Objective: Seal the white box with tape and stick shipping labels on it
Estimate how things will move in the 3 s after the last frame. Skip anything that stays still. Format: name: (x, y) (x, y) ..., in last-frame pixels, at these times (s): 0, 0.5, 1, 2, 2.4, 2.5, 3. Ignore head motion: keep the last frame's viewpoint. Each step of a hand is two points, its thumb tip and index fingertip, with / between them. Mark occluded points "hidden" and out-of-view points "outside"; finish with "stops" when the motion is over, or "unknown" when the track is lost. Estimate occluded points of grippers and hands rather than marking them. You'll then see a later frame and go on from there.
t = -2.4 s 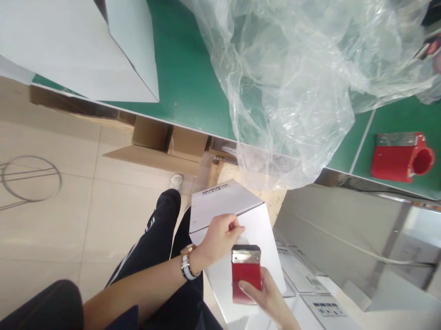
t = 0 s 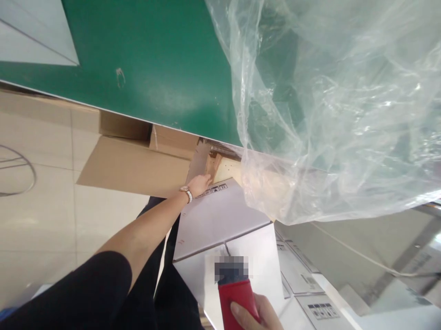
red tape dispenser: hidden hidden (234, 301) outside outside outside outside
left hand: (211, 181)/(209, 184) (215, 186)/(214, 188) (225, 210)/(225, 199) (217, 267)/(255, 246) (217, 255)/(255, 247) (220, 259)/(255, 256) (235, 320)/(263, 294)

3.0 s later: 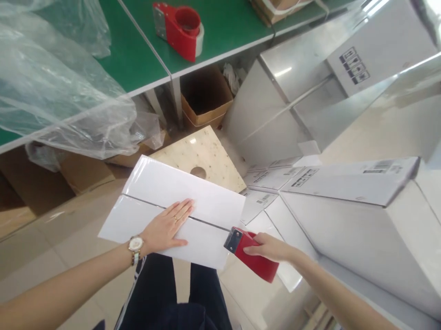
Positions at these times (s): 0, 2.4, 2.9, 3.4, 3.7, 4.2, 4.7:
red tape dispenser: (252, 253) hidden (234, 257) (284, 279) (219, 271) (158, 261) (151, 240)
left hand: (189, 242)/(194, 207) (217, 241)/(218, 232) unknown

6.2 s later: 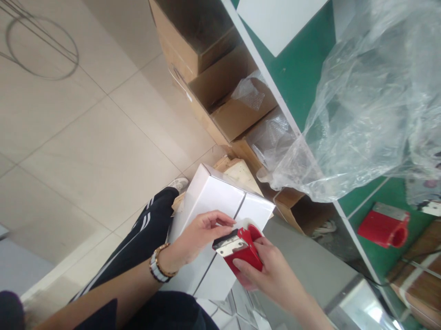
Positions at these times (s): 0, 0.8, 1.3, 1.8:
red tape dispenser: (241, 251) (242, 258) (268, 251) hidden
left hand: (235, 231)/(234, 226) (234, 238)/(231, 236) (205, 202)/(198, 210) (145, 164)/(136, 169)
right hand: (236, 258)/(244, 268) (236, 271)/(250, 282) (262, 253)/(274, 263) unknown

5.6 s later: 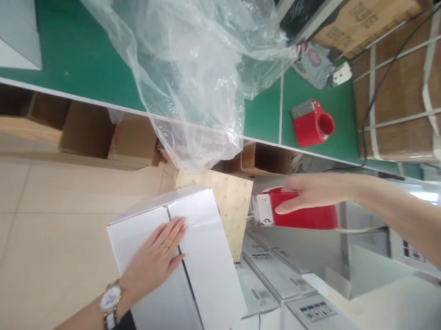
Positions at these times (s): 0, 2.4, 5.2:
left hand: (184, 253)/(190, 226) (259, 225)/(251, 232) (155, 261)/(147, 261)

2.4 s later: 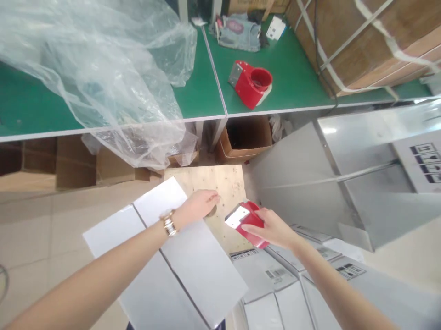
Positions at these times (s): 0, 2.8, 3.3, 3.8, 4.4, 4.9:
red tape dispenser: (248, 223) hidden hidden (236, 226) (249, 197) (252, 209)
left hand: (223, 197)/(219, 206) (157, 263)/(151, 266) (145, 275)/(153, 265) (144, 300)/(115, 290) (197, 274)/(196, 248) (227, 232)/(214, 239)

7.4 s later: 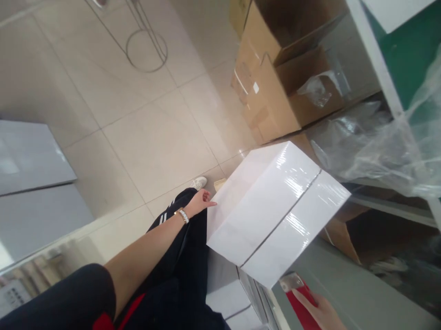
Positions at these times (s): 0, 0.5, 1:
left hand: (219, 205)/(211, 197) (211, 204)/(213, 204) (225, 208)/(226, 197)

